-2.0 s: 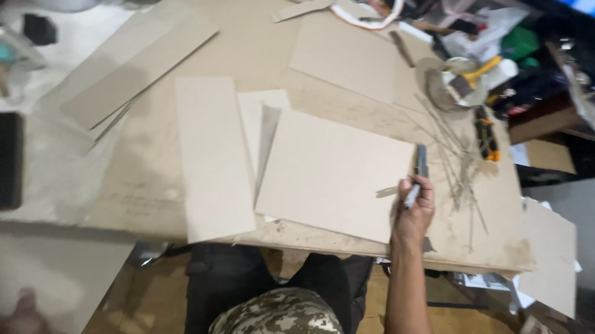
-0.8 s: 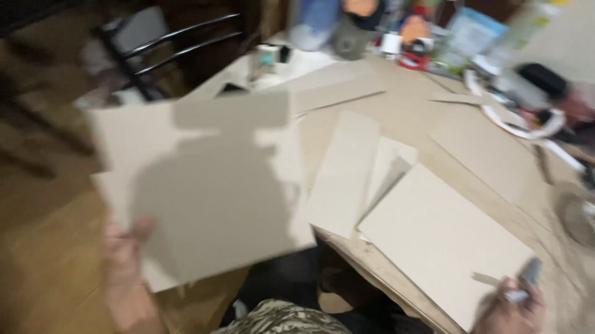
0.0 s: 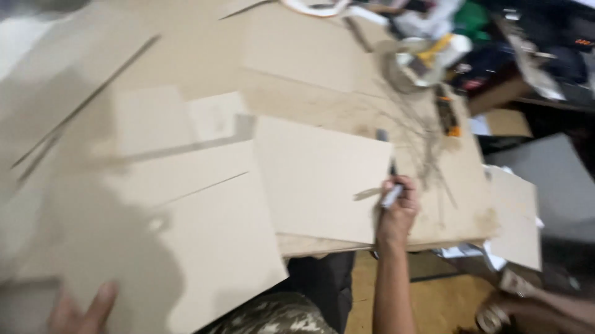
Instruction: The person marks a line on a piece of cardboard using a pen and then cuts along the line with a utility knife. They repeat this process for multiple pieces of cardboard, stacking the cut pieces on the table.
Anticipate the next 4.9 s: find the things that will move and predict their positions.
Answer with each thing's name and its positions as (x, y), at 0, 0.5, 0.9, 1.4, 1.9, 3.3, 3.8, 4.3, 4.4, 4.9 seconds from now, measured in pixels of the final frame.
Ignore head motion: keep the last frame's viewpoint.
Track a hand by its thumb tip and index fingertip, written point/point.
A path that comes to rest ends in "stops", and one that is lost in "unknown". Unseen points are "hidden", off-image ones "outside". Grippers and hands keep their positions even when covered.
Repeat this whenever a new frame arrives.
ballpoint pen: (393, 194) (387, 186) (401, 219) (303, 241) (337, 225) (296, 224) (301, 223) (306, 222) stops
rectangular cardboard sheet: (172, 264) (186, 263) (189, 262) (190, 267) (238, 260) (202, 255) (211, 248) (216, 245) stops
rectangular cardboard sheet: (172, 176) (166, 177) (172, 179) (172, 180) (190, 182) (180, 186) (186, 185) stops
left hand: (114, 286)/(90, 275) (104, 271)/(97, 245) (90, 280)/(93, 252) (98, 281)/(89, 254) (131, 278)/(108, 254) (136, 269)/(103, 258) (143, 266)/(109, 258) (145, 268)/(109, 256) (146, 268)/(109, 255) (143, 264)/(111, 255)
right hand: (388, 183)/(397, 179) (379, 174)/(383, 169) (392, 190)/(383, 183) (275, 236)/(280, 221) (308, 213)/(319, 202) (275, 216)/(280, 203) (281, 212)/(286, 201) stops

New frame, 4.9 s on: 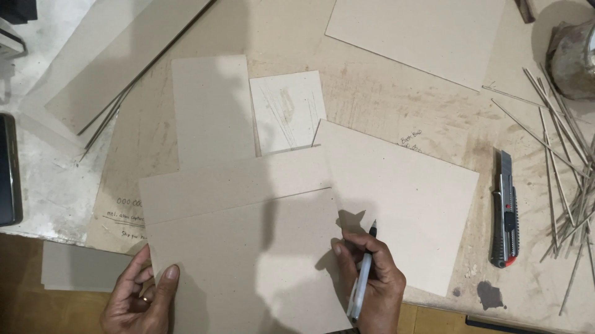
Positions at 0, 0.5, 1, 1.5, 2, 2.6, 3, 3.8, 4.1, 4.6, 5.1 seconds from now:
ballpoint pen: (363, 275) (361, 273) (364, 276) hidden hidden (379, 283) (338, 277) (352, 266) (352, 266) (513, 266) (542, 242)
rectangular cardboard sheet: (249, 271) (249, 270) (266, 278) (259, 265) (297, 272) (262, 269) (232, 278) (247, 267) (244, 262) (245, 256) (220, 277)
rectangular cardboard sheet: (235, 184) (235, 185) (251, 180) (213, 193) (260, 199) (219, 197) (223, 184) (236, 179) (234, 176) (228, 176) (201, 184)
left hand: (174, 268)/(147, 248) (182, 269)/(148, 247) (186, 267)/(162, 248) (172, 279)/(161, 254) (207, 267)/(203, 238) (180, 273)/(175, 249) (169, 274)/(145, 256) (180, 271)/(154, 256) (180, 271)/(151, 257) (178, 271)/(148, 255) (142, 288)/(118, 259)
right hand: (336, 249)/(346, 236) (335, 249)/(346, 237) (344, 242)/(352, 234) (348, 234)/(365, 226) (404, 270)/(429, 269) (361, 254)/(375, 249) (324, 248)/(334, 236) (333, 245)/(342, 232) (333, 243)/(341, 232) (507, 258)/(524, 244) (560, 264)/(579, 237)

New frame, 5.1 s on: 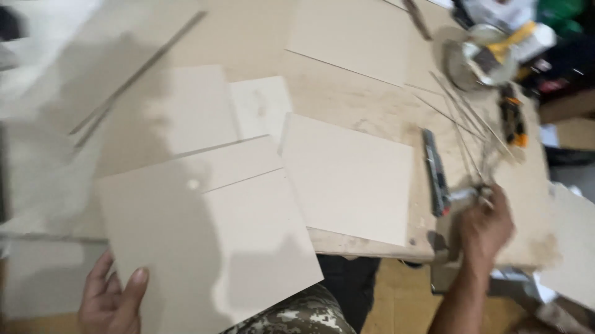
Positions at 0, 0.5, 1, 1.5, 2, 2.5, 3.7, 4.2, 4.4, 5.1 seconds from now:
rectangular cardboard sheet: (214, 260) (215, 262) (219, 261) (217, 265) (213, 271) (405, 141) (363, 77) (358, 80) (355, 81) (345, 86)
rectangular cardboard sheet: (191, 176) (186, 180) (187, 182) (189, 184) (188, 185) (202, 224) (175, 262) (152, 285) (148, 287) (256, 249)
left hand: (142, 273)/(113, 252) (138, 279)/(109, 258) (140, 280)/(116, 257) (139, 282)/(117, 259) (138, 278)/(122, 257) (130, 271)/(130, 253) outside/(56, 309) outside/(40, 324) outside/(30, 332) outside
right hand: (482, 208)/(490, 186) (410, 214)/(422, 199) (396, 200)/(411, 186) (373, 182)/(385, 165) (294, 270)/(309, 223) (460, 208)/(455, 203) (387, 140)/(412, 147) unknown

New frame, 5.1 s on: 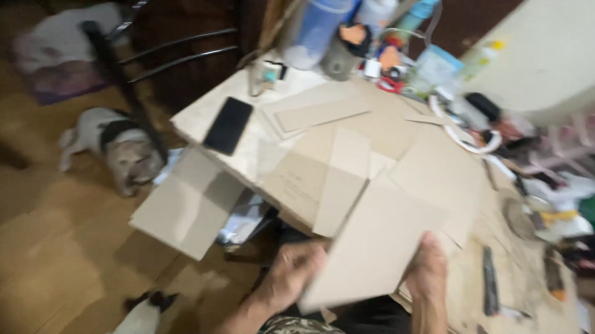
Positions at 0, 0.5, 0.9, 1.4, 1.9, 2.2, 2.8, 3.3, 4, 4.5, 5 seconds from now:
rectangular cardboard sheet: (411, 223) (411, 223) (411, 223) (411, 223) (411, 223) (411, 223) (411, 223) (416, 220) (333, 259) (444, 200) (446, 182)
rectangular cardboard sheet: (442, 181) (442, 181) (442, 181) (442, 181) (442, 181) (442, 181) (442, 181) (442, 181) (442, 181) (442, 181) (474, 150)
rectangular cardboard sheet: (372, 246) (379, 267) (221, 272) (197, 217) (201, 192) (196, 197) (243, 197) (243, 197) (243, 197) (243, 197) hidden
left hand: (322, 255)/(316, 273) (353, 284)/(365, 256) (168, 267)/(161, 243) (160, 226)/(138, 216) (183, 209)/(185, 210) (203, 202)/(202, 205) (325, 219)/(323, 193) (386, 192)/(370, 170) (293, 235)/(295, 233) (406, 174)/(396, 158) (423, 153)/(417, 149)
right hand: (427, 235)/(419, 223) (423, 246)/(404, 233) (408, 275)/(414, 248) (447, 280)/(456, 275) (429, 277)/(447, 268) (452, 274)/(462, 270) (478, 268)/(460, 258) (462, 264)/(453, 251) (389, 298)/(389, 278) (479, 231)/(490, 230) (491, 210)/(500, 206)

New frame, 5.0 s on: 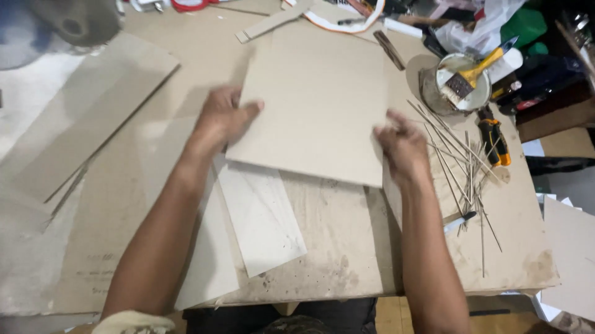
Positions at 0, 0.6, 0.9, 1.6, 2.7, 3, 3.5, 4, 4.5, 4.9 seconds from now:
rectangular cardboard sheet: (311, 121) (318, 65) (332, 65) (394, 223) (393, 228) (381, 238) (383, 228) (406, 234) (442, 238) (459, 194)
left hand: (256, 102)/(253, 95) (278, 57)/(258, 40) (274, 76)/(264, 58) (308, 135)/(339, 127) (346, 226)/(354, 177) (339, 216)/(341, 178) (331, 203)/(334, 181) (375, 248)/(395, 181) (445, 260)/(460, 240) (413, 245)/(424, 228)
right hand: (376, 131)/(390, 113) (373, 74)/(387, 72) (388, 92)/(403, 82) (440, 275)/(442, 263) (439, 294)/(475, 269) (448, 299)/(467, 273) (448, 279)/(456, 268) (415, 272)/(412, 277) (470, 274)/(472, 276) (448, 250)/(450, 249)

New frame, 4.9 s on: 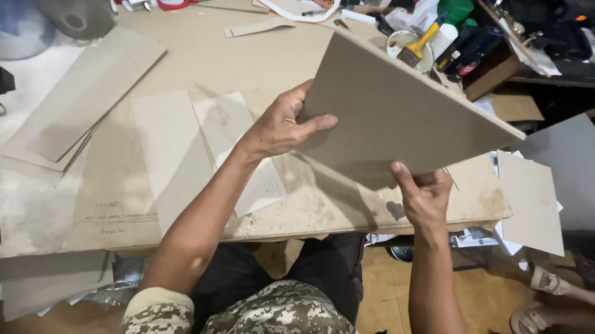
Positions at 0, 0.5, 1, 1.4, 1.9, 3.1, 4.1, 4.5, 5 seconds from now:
rectangular cardboard sheet: (395, 116) (374, 122) (369, 128) (350, 139) (355, 131) (403, 113) (391, 172) (387, 143) (380, 147)
left hand: (343, 121)/(347, 105) (319, 146)/(322, 132) (315, 158)/(312, 146) (306, 164)/(314, 146) (305, 165)/(293, 162) (270, 123)/(261, 109) (284, 173)/(288, 147) (317, 169)/(304, 169) (308, 173)/(299, 161)
right hand: (398, 171)/(399, 170) (376, 168)/(381, 188) (387, 167)/(388, 174) (379, 129)/(390, 95) (382, 124)/(405, 127) (463, 124)/(468, 116) (453, 171)/(464, 176) (428, 150)/(430, 128) (410, 151)/(447, 153)

